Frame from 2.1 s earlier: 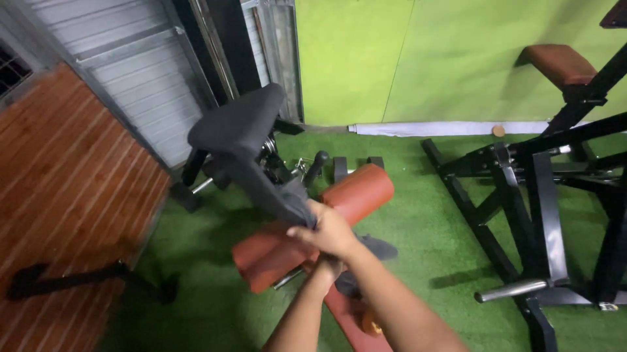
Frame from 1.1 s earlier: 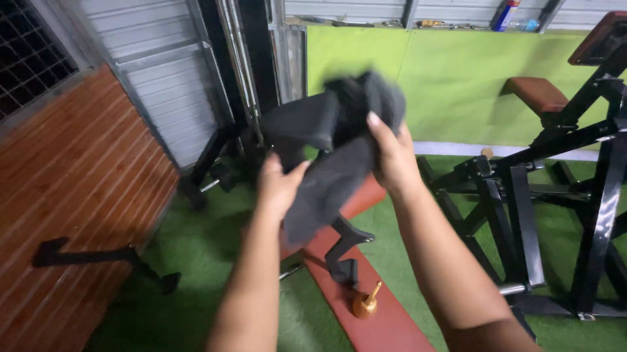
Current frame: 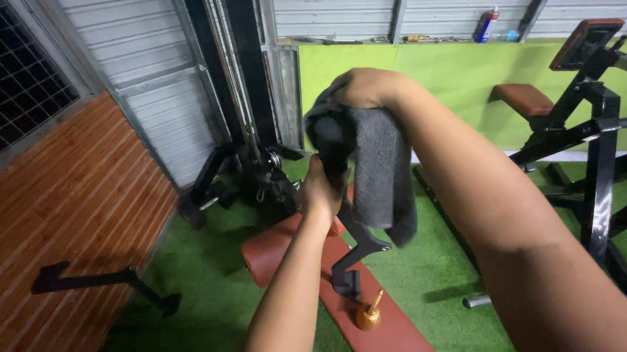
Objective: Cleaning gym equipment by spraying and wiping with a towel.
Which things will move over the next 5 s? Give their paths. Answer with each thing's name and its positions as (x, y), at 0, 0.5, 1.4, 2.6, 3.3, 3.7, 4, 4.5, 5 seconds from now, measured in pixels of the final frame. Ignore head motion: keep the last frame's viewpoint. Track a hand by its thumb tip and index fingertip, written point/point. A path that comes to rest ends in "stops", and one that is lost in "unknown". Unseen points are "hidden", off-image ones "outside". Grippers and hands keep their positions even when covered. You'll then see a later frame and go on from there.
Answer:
wide black pulldown handle with angled grips: (346, 210) (335, 156) (347, 203) (359, 256) (351, 206) (364, 219) (373, 217) (385, 222) (401, 206)
dark gray towel: (372, 152) (370, 155) (412, 149) (389, 141) (395, 220) (398, 241) (428, 258) outside outside
left hand: (336, 162)/(335, 162) (340, 164)/(325, 161) (348, 171)/(324, 150) (342, 164)/(335, 160) (352, 175)/(343, 165) (367, 193)/(354, 182) (376, 190)/(362, 176) (390, 199)/(379, 186) (397, 218)/(403, 204)
right hand: (337, 102)/(332, 97) (392, 105)/(381, 99) (432, 128)/(427, 114) (326, 135)/(331, 125) (409, 195)/(411, 178) (415, 205)/(425, 199) (438, 229)/(451, 225) (442, 290)/(452, 285) (384, 219)/(410, 186)

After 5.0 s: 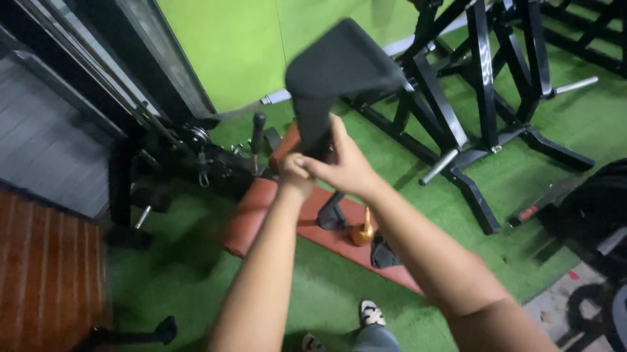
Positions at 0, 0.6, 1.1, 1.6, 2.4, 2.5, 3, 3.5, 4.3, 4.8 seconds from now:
wide black pulldown handle with angled grips: (315, 137) (296, 139) (148, 174) outside outside (0, 199) (25, 141) (59, 132) (116, 145) (118, 142)
left hand: (317, 150)/(318, 133) (283, 151)/(299, 136) (178, 199)/(164, 183) (22, 307)/(21, 298) (25, 233)/(20, 229) (36, 218)/(30, 210) (42, 154)/(37, 147) (72, 140)/(76, 137) (134, 154)/(134, 151) (129, 150)/(126, 149)
right hand: (301, 160)/(316, 114) (273, 150)/(287, 110) (106, 187)/(106, 141) outside outside outside (19, 153)/(17, 139) (57, 142)/(53, 135) (111, 149)/(110, 148) (124, 151)/(121, 149)

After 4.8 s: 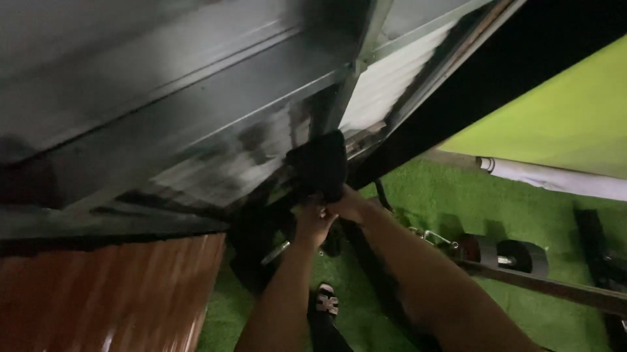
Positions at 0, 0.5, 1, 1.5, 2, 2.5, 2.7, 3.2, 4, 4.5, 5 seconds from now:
wide black pulldown handle with angled grips: (329, 191) (335, 181) (356, 167) (358, 172) (350, 196) (355, 233) stops
left hand: (336, 214)/(329, 201) (310, 194)/(312, 175) (359, 197)/(360, 169) (355, 205)/(349, 170) (313, 258)/(318, 224) (281, 337)/(291, 306) outside outside outside outside outside
right hand: (327, 210)/(322, 196) (340, 184)/(351, 171) (358, 186)/(368, 188) (356, 173)/(373, 185) (351, 207)/(360, 206) (336, 315)/(340, 281) outside/(323, 351) outside outside outside outside

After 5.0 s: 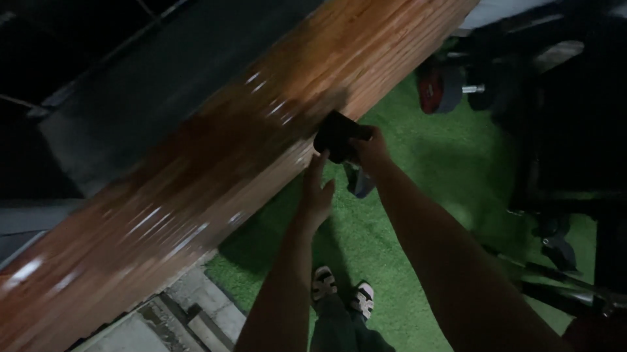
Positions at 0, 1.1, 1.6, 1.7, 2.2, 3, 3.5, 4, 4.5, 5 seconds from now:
black pulldown handle with square grips: (348, 147) outside outside outside hidden hidden hidden hidden hidden hidden
left hand: (333, 180)/(329, 149) outside outside outside unknown
right hand: (351, 139)/(360, 127) outside outside outside unknown

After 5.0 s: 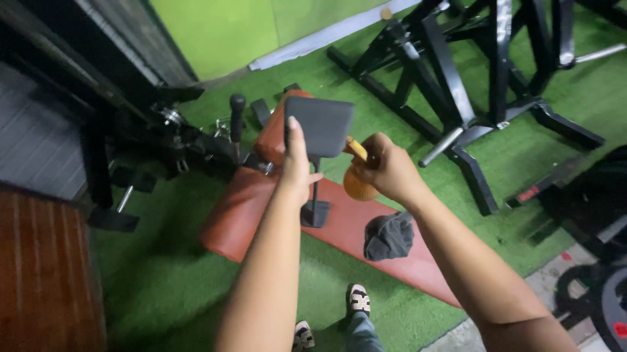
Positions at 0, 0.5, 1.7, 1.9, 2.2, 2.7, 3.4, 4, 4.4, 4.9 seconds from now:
black pulldown handle with square grips: (319, 147) (305, 141) (312, 147) (311, 152) (316, 153) (309, 154) (334, 159) (385, 145) (401, 147) (400, 146)
orange spray bottle: (362, 176) (364, 158) (371, 184) (401, 194) (402, 194) (384, 208) (408, 230) (416, 238) (415, 243) (421, 258)
left hand: (292, 123)/(297, 124) (273, 115)/(303, 119) (290, 129)/(318, 136) (282, 133)/(322, 141) (271, 133)/(331, 140) (262, 129)/(316, 133) (345, 162)/(343, 161) (393, 156)/(392, 148) (409, 155)/(409, 143) (409, 156)/(410, 143)
right hand: (355, 169)/(364, 149) (388, 119)/(398, 103) (359, 151)/(353, 122) (375, 150)/(350, 130) (356, 160)/(340, 144) (353, 172)/(337, 146) (417, 213)/(425, 214) (427, 239)/(434, 233) (422, 240)/(429, 236) (410, 223)/(434, 200)

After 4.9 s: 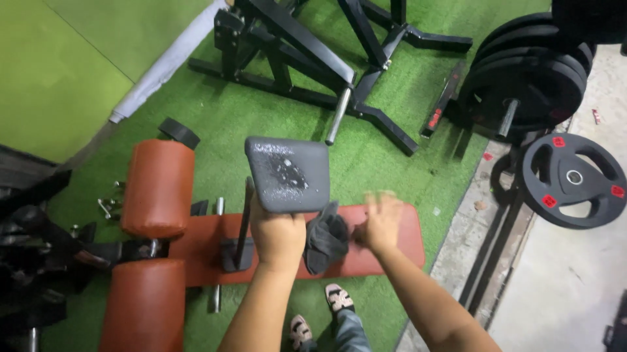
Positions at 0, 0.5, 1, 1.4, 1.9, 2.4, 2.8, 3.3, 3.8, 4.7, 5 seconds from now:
black pulldown handle with square grips: (278, 194) (282, 192) (259, 225) (208, 308) (224, 297) (211, 253) (169, 223) (199, 288) (170, 302) (131, 346) outside
dark gray towel: (326, 240) (331, 255) (349, 187) (216, 296) (158, 334) (138, 210) (177, 311) (234, 224) (224, 272) (219, 314) (222, 286)
left hand: (295, 199)/(288, 184) (290, 204)/(284, 194) (269, 239)/(258, 226) (242, 276)/(213, 257) (230, 256)/(210, 239) (228, 262)/(221, 255) (213, 249)/(203, 234) (186, 328)/(150, 280) (134, 296)/(125, 307) outside outside
right hand: (356, 228)/(369, 192) (339, 253)/(331, 239) (393, 190)/(385, 147) outside outside (145, 247)/(131, 195) outside (191, 199)/(188, 177) (219, 230)/(208, 213) (177, 346)/(181, 316) (220, 303)/(226, 275)

